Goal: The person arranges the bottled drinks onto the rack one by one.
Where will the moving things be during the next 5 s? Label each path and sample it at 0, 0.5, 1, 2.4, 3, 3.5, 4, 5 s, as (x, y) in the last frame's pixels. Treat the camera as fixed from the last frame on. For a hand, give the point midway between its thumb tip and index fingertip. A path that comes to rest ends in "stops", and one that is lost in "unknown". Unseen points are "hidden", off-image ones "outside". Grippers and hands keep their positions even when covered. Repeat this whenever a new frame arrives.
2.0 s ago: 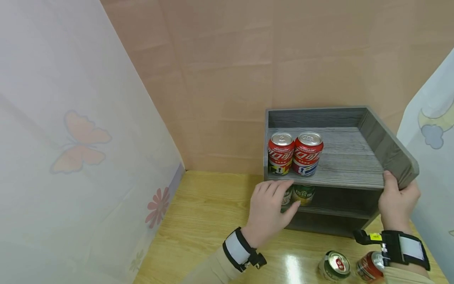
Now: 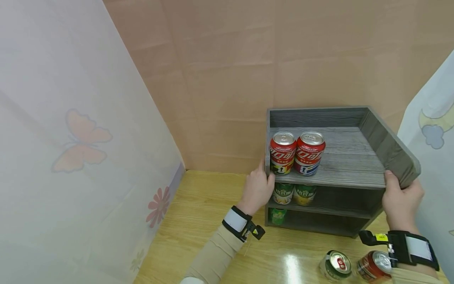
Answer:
right hand: (399, 171) (416, 171) (437, 173) (359, 220) (346, 234) (340, 251) (339, 260) (340, 264)

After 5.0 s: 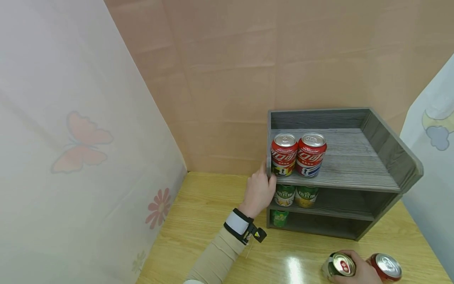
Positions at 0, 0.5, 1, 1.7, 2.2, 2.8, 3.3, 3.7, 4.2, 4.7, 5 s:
green and white drink can: (338, 267) (340, 254) (345, 240) (352, 221) (353, 214) (344, 208) (342, 205) (339, 200) (334, 199) (331, 199) (330, 199)
right hand: (342, 267) (346, 253) (353, 238) (363, 222) (364, 215) (358, 209) (356, 206) (350, 198) (346, 191) (341, 191) (339, 193)

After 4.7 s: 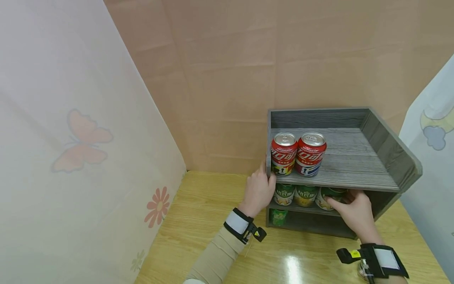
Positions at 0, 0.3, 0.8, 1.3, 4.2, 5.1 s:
red Coca-Cola can: (369, 269) (369, 269) (369, 269) (369, 269) (379, 268) (378, 268)
right hand: (340, 191) (338, 193) (341, 192) (361, 198) (388, 272) (387, 274)

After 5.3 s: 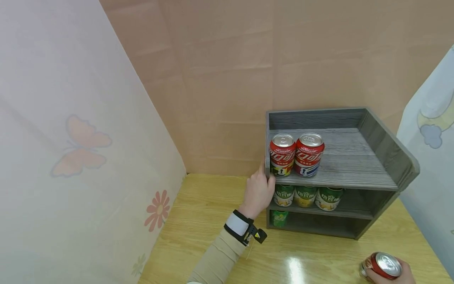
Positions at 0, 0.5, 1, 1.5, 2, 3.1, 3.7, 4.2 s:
red Coca-Cola can: (379, 267) (386, 255) (387, 241) (394, 233) (397, 224) (386, 189) (372, 172) (360, 167)
right hand: (390, 273) (391, 259) (396, 242) (402, 230) (407, 223) (400, 192) (386, 173) (371, 167)

